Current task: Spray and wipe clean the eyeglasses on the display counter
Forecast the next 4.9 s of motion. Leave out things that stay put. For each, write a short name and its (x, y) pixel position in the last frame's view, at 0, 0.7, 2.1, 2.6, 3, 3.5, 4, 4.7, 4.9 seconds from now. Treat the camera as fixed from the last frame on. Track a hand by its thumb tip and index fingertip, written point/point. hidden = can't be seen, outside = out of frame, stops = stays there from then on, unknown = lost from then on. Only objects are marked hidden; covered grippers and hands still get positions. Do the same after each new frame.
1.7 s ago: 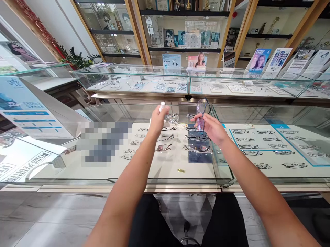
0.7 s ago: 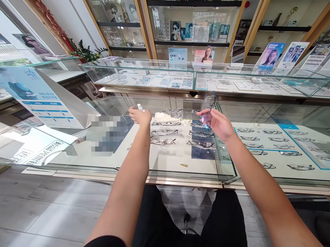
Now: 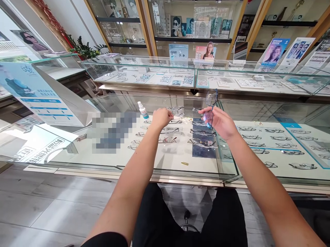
blue-framed eyeglasses: (209, 108) (211, 108) (206, 112) (207, 112) (210, 111) (216, 108) (219, 106) (229, 102) (228, 103)
cream cleaning cloth: (170, 118) (174, 101) (190, 121) (190, 121) (191, 117) (192, 118) (193, 115) (199, 114) (199, 115)
left hand: (171, 118)/(172, 119) (163, 99)/(165, 98) (198, 111)/(189, 111) (192, 114)/(188, 110) (186, 119)/(190, 108) (182, 113)/(185, 111) (178, 102)/(179, 101) (182, 113)/(185, 106) (178, 112)/(178, 109)
right hand: (211, 109)/(205, 112) (212, 109)/(204, 111) (207, 114)/(200, 116) (209, 112)/(201, 114) (212, 110)/(205, 112) (217, 108)/(211, 110) (221, 106)/(214, 108) (232, 102)/(224, 104) (232, 104)/(223, 107)

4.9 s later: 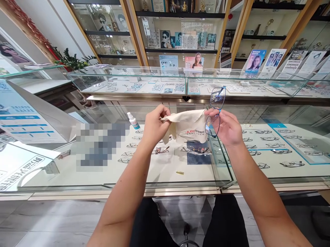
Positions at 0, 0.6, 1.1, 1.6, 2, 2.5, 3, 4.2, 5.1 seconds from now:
blue-framed eyeglasses: (216, 111) (201, 120) (198, 126) (203, 120) (205, 118) (206, 116) (196, 124) (189, 129) (191, 129)
cream cleaning cloth: (188, 125) (176, 130) (179, 136) (183, 133) (186, 129) (186, 128) (174, 130) (184, 120) (184, 121)
left hand: (169, 122)/(168, 119) (183, 122)/(175, 118) (190, 128)/(179, 125) (181, 119)/(180, 121) (181, 114)/(174, 120) (177, 111)/(175, 117) (173, 108)/(167, 114) (188, 116)/(182, 120) (195, 123)/(188, 125)
right hand: (219, 112)/(211, 116) (204, 123)/(195, 126) (200, 127)/(192, 132) (206, 120)/(198, 123) (207, 118)/(200, 121) (206, 116)/(200, 118) (198, 123)/(191, 129) (188, 129)/(181, 136) (191, 133)/(185, 143)

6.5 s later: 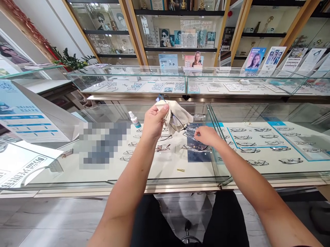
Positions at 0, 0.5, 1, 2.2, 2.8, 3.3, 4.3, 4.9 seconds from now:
blue-framed eyeglasses: (173, 116) (175, 118) (176, 117) (182, 120) (190, 120) (186, 123) stops
cream cleaning cloth: (176, 115) (178, 116) (179, 116) (178, 115) (182, 119) stops
left hand: (170, 105)/(169, 105) (173, 107)/(172, 107) (174, 107)/(173, 107) (181, 112)/(181, 108) (190, 118)/(184, 115) (180, 113)/(181, 117) (185, 121)/(181, 113) (175, 106)/(180, 114)
right hand: (197, 137)/(196, 141) (197, 127)/(196, 129) (198, 129)/(198, 133) (182, 118)/(182, 121) (186, 124)/(188, 127) (184, 125)/(186, 128) (186, 123)/(185, 127) (187, 122)/(186, 125)

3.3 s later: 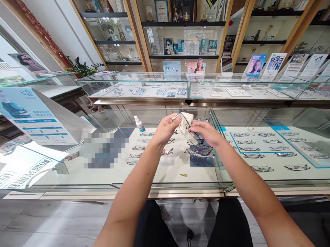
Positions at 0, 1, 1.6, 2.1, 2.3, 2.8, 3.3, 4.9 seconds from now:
blue-framed eyeglasses: (190, 127) (191, 126) (191, 127) (193, 126) (198, 120) (196, 121) (195, 123) (198, 120)
cream cleaning cloth: (185, 123) (186, 126) (185, 124) (186, 124) (188, 127) (188, 140) (190, 145) (188, 136)
left hand: (184, 117)/(186, 121) (190, 125)/(185, 118) (180, 111)/(184, 119) (180, 112)/(185, 119) (181, 114)/(186, 122) (191, 125)/(192, 137) (189, 132)/(189, 144) (188, 128)/(190, 125)
right hand: (188, 129)/(190, 132) (190, 127)/(189, 131) (191, 126)/(190, 129) (195, 123)/(194, 126) (202, 119)/(199, 119) (198, 120)/(198, 123) (197, 123)/(197, 128) (200, 118)/(200, 120)

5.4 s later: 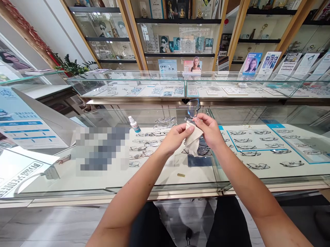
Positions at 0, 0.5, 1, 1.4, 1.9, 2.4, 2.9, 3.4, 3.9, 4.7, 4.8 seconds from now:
cream cleaning cloth: (193, 139) (192, 138) (192, 138) (190, 133) (190, 139) (195, 135) (194, 134) (194, 138) (197, 137) (198, 137) (195, 138)
left hand: (197, 127)/(194, 133) (201, 129)/(197, 126) (199, 128)/(198, 130) (195, 125)/(193, 126) (191, 121)/(191, 128) (193, 125)/(191, 133) (198, 130)/(194, 129) (192, 122)/(186, 134) (201, 135)/(199, 128) (199, 135)/(198, 128) (198, 130)/(195, 127)
right hand: (193, 119)/(194, 122) (195, 118)/(195, 120) (193, 119)/(194, 121) (193, 120)/(193, 126) (194, 121)/(193, 129) (195, 119)/(195, 121) (194, 119)/(193, 123) (192, 121)/(196, 126) (195, 118)/(197, 122) (196, 118)/(196, 121) (194, 119)/(193, 122)

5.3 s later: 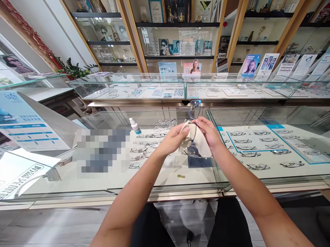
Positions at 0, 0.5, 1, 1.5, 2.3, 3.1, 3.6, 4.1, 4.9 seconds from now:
blue-framed eyeglasses: (193, 121) (192, 121) (208, 108) (199, 113) (196, 123) (181, 55) (179, 56) (183, 58) (191, 58)
cream cleaning cloth: (196, 139) (192, 142) (178, 129) (173, 125) (173, 127) (135, 85) (126, 86) (134, 83) (146, 84)
left hand: (194, 128)/(195, 132) (189, 122)/(190, 134) (167, 110)/(165, 118) (188, 126)/(174, 108) (192, 129)/(176, 109) (178, 76)/(126, 41) (173, 76)/(113, 38) (175, 76)/(129, 41) (180, 78)/(144, 46)
right hand: (195, 120)/(193, 122) (192, 122)/(193, 125) (211, 110)/(210, 112) (202, 115)/(202, 119) (214, 108)/(211, 108) (212, 103)/(214, 120) (205, 88)/(253, 18) (212, 81)/(226, 42) (219, 81)/(236, 32)

